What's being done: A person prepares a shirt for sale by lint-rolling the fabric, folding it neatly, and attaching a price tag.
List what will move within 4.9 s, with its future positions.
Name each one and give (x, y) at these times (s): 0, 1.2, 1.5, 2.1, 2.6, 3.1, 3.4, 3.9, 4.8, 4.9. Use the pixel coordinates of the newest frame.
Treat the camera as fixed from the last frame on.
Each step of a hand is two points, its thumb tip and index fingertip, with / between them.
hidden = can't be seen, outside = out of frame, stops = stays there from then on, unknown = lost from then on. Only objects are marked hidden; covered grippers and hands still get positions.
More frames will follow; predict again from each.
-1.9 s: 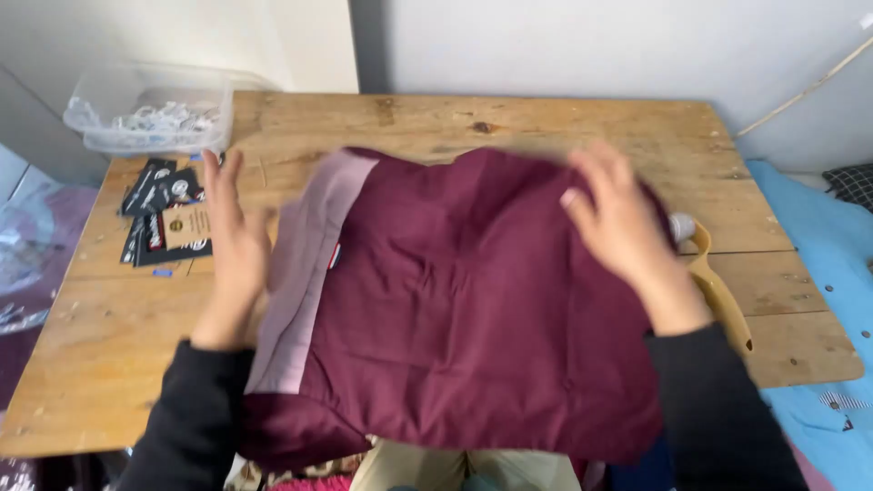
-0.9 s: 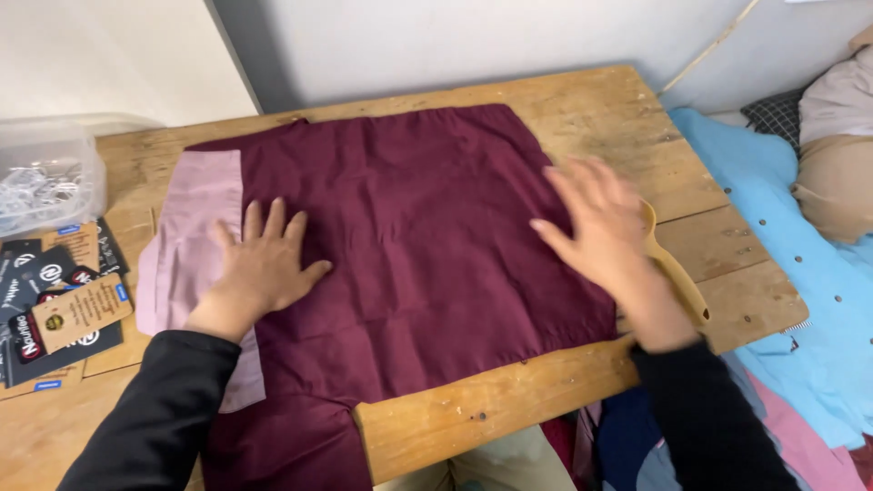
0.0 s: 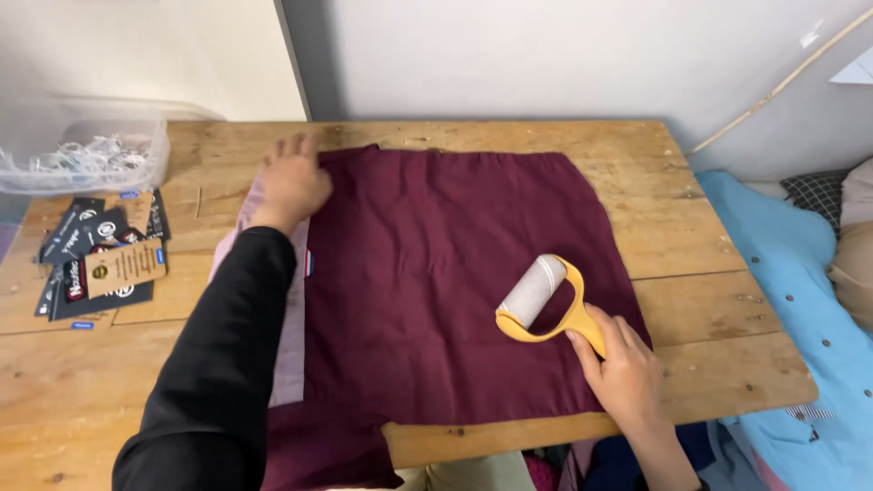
maroon shirt with pink yoke: (436, 286) (428, 293) (429, 285) (439, 258) (423, 263) (401, 254) (394, 263) stops
yellow lint roller: (552, 307) (546, 305) (549, 304) (606, 284) (592, 332) (347, 427) (145, 414) (222, 288) (533, 286) (448, 295)
left hand: (317, 174)/(317, 135) (295, 124)/(289, 123) (420, 233)/(406, 169) (409, 320)/(408, 257) (266, 356)/(219, 332) (247, 274)/(250, 268) (122, 233)/(133, 228) (162, 281)/(80, 226) (279, 382)/(252, 299) (251, 330)/(203, 243)
right hand: (574, 333)/(589, 309) (571, 330)/(586, 311) (573, 325)/(586, 306) (626, 318)/(643, 299) (624, 371)/(644, 345) (410, 446)/(408, 402) (226, 418)/(223, 374) (266, 300)/(271, 270) (565, 317)/(576, 291) (491, 316)/(495, 289)

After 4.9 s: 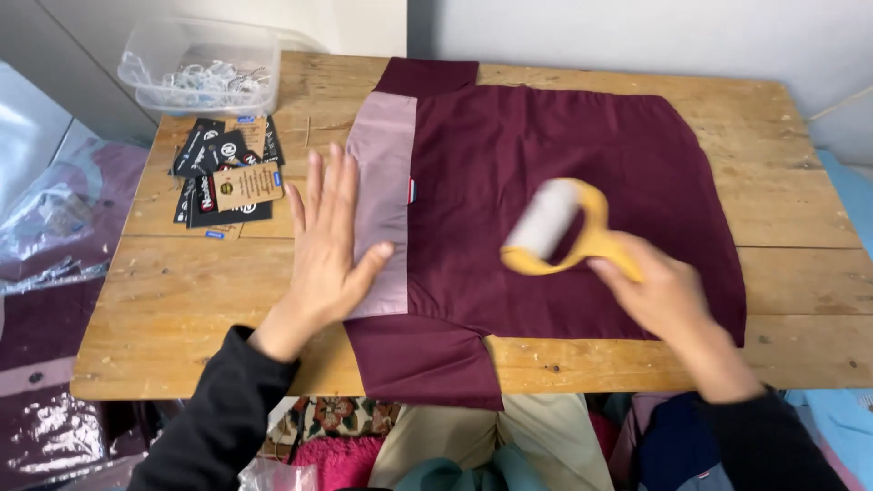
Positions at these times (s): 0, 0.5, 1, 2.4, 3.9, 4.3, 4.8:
yellow lint roller: (566, 235) (344, 167) (693, 156) (603, 165) (688, 288) (708, 284) (562, 178)
left hand: (395, 244)/(354, 158) (372, 230)/(283, 156) (412, 212)/(382, 160) (449, 174)/(413, 111) (484, 289)/(484, 216) (486, 291)/(487, 214) (488, 299)/(485, 222)
right hand: (597, 262)/(607, 235) (369, 180)/(366, 158) (706, 174)/(716, 177) (621, 195)/(636, 167) (712, 333)/(735, 304) (734, 323)/(750, 310) (584, 198)/(589, 179)

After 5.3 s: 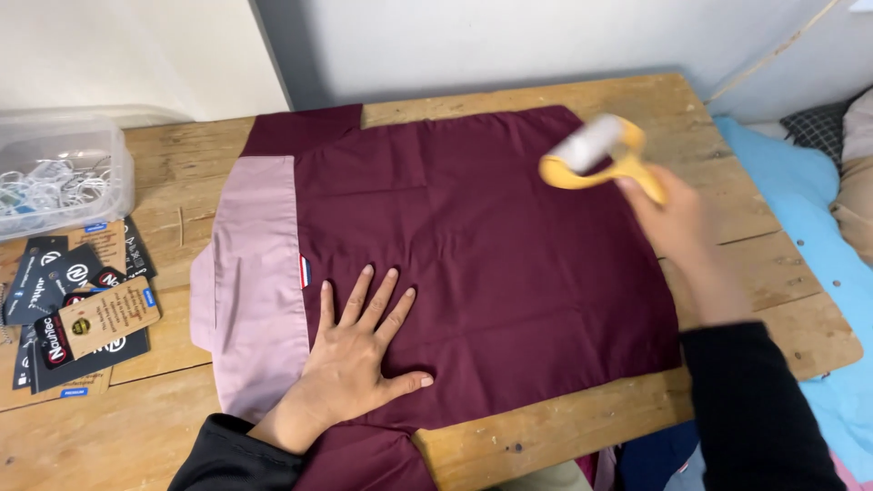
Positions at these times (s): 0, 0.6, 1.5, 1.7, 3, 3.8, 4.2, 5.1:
maroon shirt with pink yoke: (436, 266) (436, 266) (436, 266) (436, 266) (451, 330) (446, 292) stops
yellow lint roller: (603, 158) (574, 175) (724, 239) stops
left hand: (433, 379)/(413, 289) (434, 379)/(414, 291) (353, 308)/(316, 248) (332, 317)/(296, 262) outside (313, 421)/(259, 365) (299, 419)/(252, 379) outside/(274, 430)
right hand: (624, 180)/(635, 172) (599, 200)/(610, 181) (591, 304)/(605, 248) (584, 342)/(582, 288) (710, 379)/(692, 358) (622, 313)/(624, 265) (657, 300)/(654, 272) (716, 268)/(757, 235)

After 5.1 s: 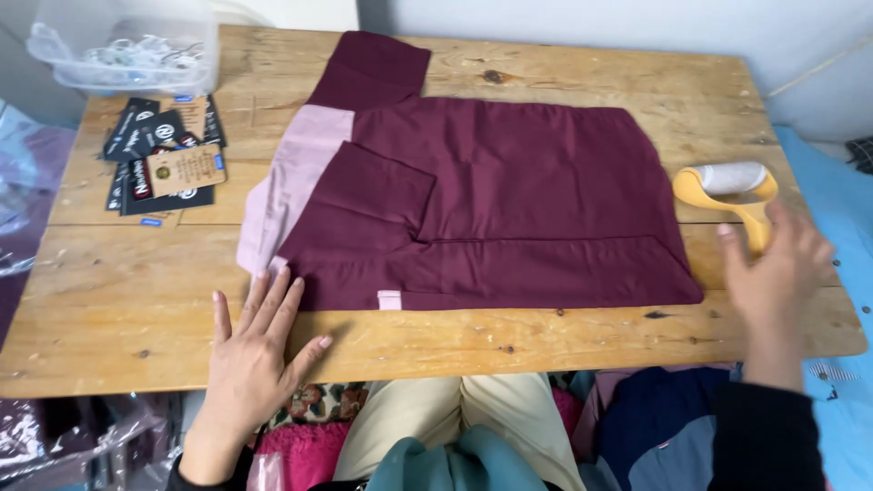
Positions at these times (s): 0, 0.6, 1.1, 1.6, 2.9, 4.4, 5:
yellow lint roller: (734, 199) (450, 263) (375, 197) (338, 194) (569, 197) (620, 133) (610, 164)
left hand: (326, 342)/(299, 280) (230, 324)/(156, 268) (263, 340)/(190, 267) (295, 325)/(295, 289) (299, 101)/(266, 57) (328, 118)/(327, 104) (332, 120)/(328, 108)
right hand: (725, 229)/(773, 205) (478, 287)/(482, 251) (396, 219)/(404, 185) (357, 208)/(367, 177) (592, 218)/(602, 193) (632, 135)/(643, 125) (632, 173)/(639, 157)

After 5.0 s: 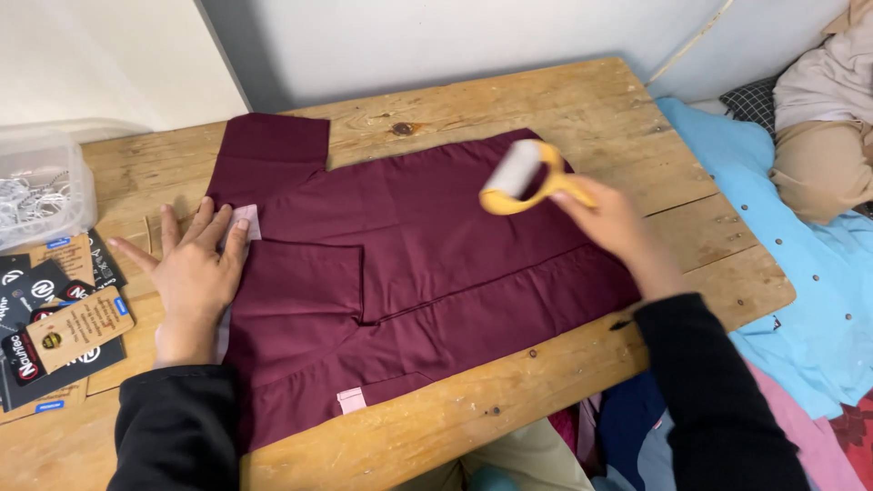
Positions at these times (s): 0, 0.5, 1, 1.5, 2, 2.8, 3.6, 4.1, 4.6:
maroon shirt with pink yoke: (409, 273) (409, 273) (407, 267) (408, 262) (410, 304) (417, 302) (409, 289) stops
yellow lint roller: (535, 183) (622, 177) (647, 178) (647, 178) (647, 178) (647, 178) (647, 178) (647, 178) (505, 235)
left hand: (242, 223)/(234, 208) (232, 229)/(201, 205) (227, 233)/(210, 208) (198, 199)/(197, 198) (246, 313)/(209, 282) (195, 293)/(152, 271) (184, 269)/(184, 266) (263, 289)/(240, 249) (92, 274)/(97, 241)
right hand: (558, 199)/(560, 180) (601, 179)/(616, 154) (464, 150)/(452, 136) (483, 151)/(480, 143) (478, 275)/(470, 241) (361, 271)/(351, 244) (516, 208)/(515, 182) (631, 195)/(653, 168) (534, 257)/(533, 221)

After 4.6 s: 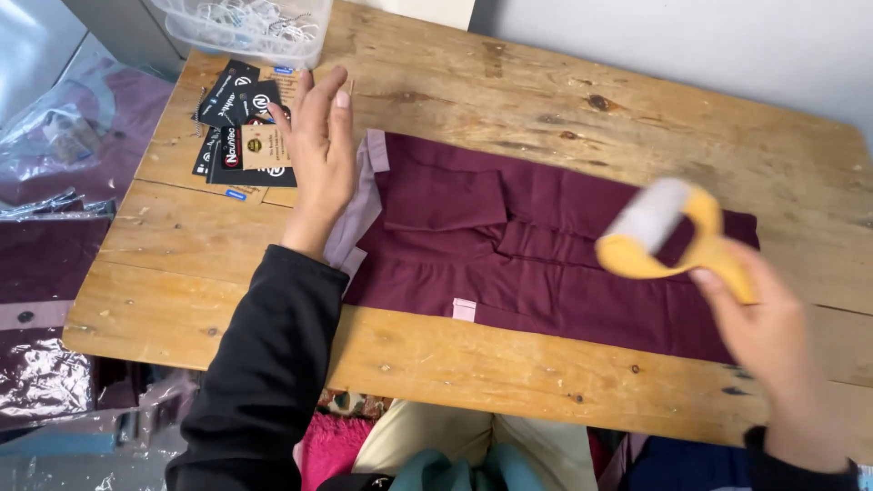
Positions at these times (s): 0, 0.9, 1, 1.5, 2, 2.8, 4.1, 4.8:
yellow lint roller: (678, 243) (459, 203) (416, 176) (489, 208) (620, 244) (608, 189) (786, 260) (524, 275)
left hand: (342, 100)/(348, 76) (316, 99)/(334, 86) (322, 94)/(338, 83) (400, 132)/(403, 120) (475, 225)/(473, 179) (468, 228)/(471, 182) (465, 206)/(458, 141) (423, 377)/(367, 297)
right hand: (702, 277)/(717, 243) (487, 224)/(492, 189) (440, 196)/(443, 169) (514, 230)/(516, 200) (643, 270)/(644, 242) (629, 212)/(633, 190) (805, 293)/(823, 282) (565, 295)/(560, 262)

